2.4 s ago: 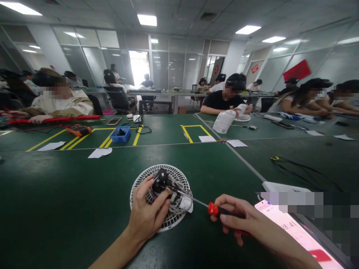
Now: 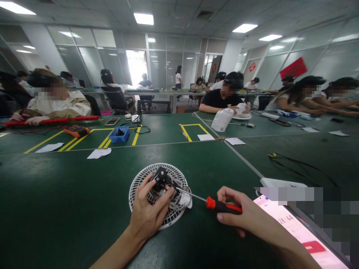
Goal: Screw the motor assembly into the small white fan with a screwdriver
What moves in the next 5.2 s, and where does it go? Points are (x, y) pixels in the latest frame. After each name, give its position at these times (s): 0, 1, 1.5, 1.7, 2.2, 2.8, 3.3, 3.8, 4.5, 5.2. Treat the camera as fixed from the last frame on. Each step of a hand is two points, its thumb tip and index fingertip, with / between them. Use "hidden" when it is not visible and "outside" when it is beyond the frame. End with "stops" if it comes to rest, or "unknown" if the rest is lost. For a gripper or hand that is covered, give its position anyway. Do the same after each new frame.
left hand: (163, 198)/(171, 189) (163, 199)/(173, 191) (163, 199)/(172, 190) (163, 198)/(171, 189) (163, 199)/(170, 190) (163, 198)/(167, 188) (162, 197)/(163, 183) (161, 197)/(164, 185) (161, 177)/(164, 170) (165, 189)/(154, 168)
right hand: (214, 217)/(221, 206) (214, 207)/(220, 208) (211, 209)/(216, 207) (211, 207)/(217, 214) (210, 215)/(217, 207) (210, 215)/(215, 206) (210, 204)/(210, 208) (211, 209)/(211, 205) (211, 210)/(211, 207) (211, 206)/(211, 211)

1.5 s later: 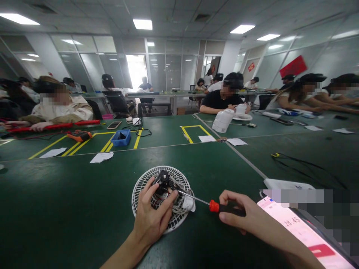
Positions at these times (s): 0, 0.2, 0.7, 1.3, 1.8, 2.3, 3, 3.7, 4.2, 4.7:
left hand: (166, 202)/(175, 193) (166, 202)/(174, 192) (166, 203)/(172, 194) (166, 202)/(170, 191) (164, 201)/(166, 187) (164, 200)/(166, 188) (163, 181)/(167, 174) (167, 193)/(157, 172) (169, 190)/(158, 172) (170, 189)/(160, 172)
right hand: (215, 212)/(220, 211) (215, 211)/(221, 217) (214, 219)/(221, 210) (214, 219)/(218, 210) (214, 207)/(214, 211) (214, 212)/(215, 209) (215, 213)/(215, 211) (215, 210)/(215, 214) (215, 204)/(212, 206) (225, 200)/(222, 189)

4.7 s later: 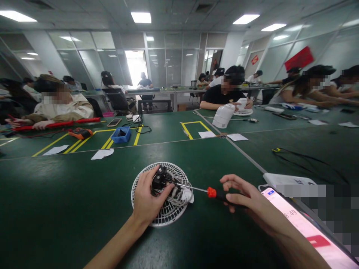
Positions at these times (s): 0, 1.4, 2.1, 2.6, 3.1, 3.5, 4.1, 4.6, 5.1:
left hand: (169, 183)/(159, 167) (164, 184)/(152, 166) (164, 184)/(152, 166) (163, 184)/(152, 167) (164, 184)/(151, 167) (164, 185)/(152, 168) (164, 184)/(152, 167) (162, 184)/(160, 169) (162, 184)/(159, 169)
right hand: (222, 192)/(220, 182) (218, 193)/(220, 188) (218, 184)/(219, 191) (221, 191)/(220, 180) (220, 192)/(216, 181) (219, 182)/(210, 179) (221, 179)/(209, 178) (219, 184)/(212, 185) (217, 194)/(214, 185)

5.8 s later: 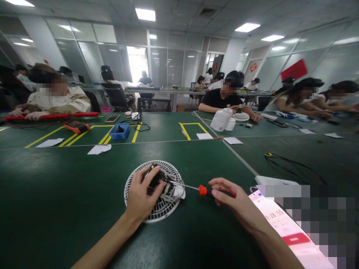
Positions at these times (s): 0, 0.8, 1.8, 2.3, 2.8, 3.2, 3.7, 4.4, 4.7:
left hand: (161, 182)/(158, 167) (161, 181)/(156, 166) (161, 181)/(145, 161) (162, 181)/(145, 161) stops
right hand: (212, 188)/(209, 185) (212, 184)/(206, 184) (215, 181)/(207, 181) (213, 182)/(205, 187) (212, 196)/(213, 185) (212, 185)/(210, 186) (214, 182)/(208, 187) (215, 182)/(210, 184) (212, 193)/(211, 184)

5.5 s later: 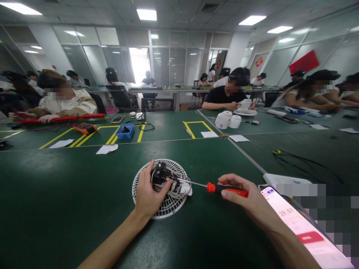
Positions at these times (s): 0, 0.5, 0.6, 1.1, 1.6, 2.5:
red and black screwdriver: (214, 188) (214, 188) (214, 187) (214, 188) (215, 187) (223, 179)
right hand: (220, 187)/(218, 181) (221, 188)/(219, 180) (221, 191)/(219, 179) (222, 186)/(220, 179) (222, 195)/(223, 183) (233, 179)/(235, 166)

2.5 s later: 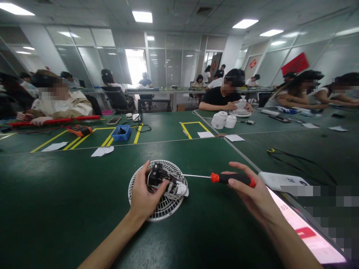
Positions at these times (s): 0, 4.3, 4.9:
small white fan grille with black motor assembly: (158, 190) (42, 221) (42, 221)
red and black screwdriver: (219, 178) (212, 202) (211, 205)
left hand: (165, 180)/(148, 161) (128, 199)/(128, 198) (184, 203)/(186, 185)
right hand: (228, 178)/(230, 165) (204, 187)/(202, 175) (203, 192)/(201, 175)

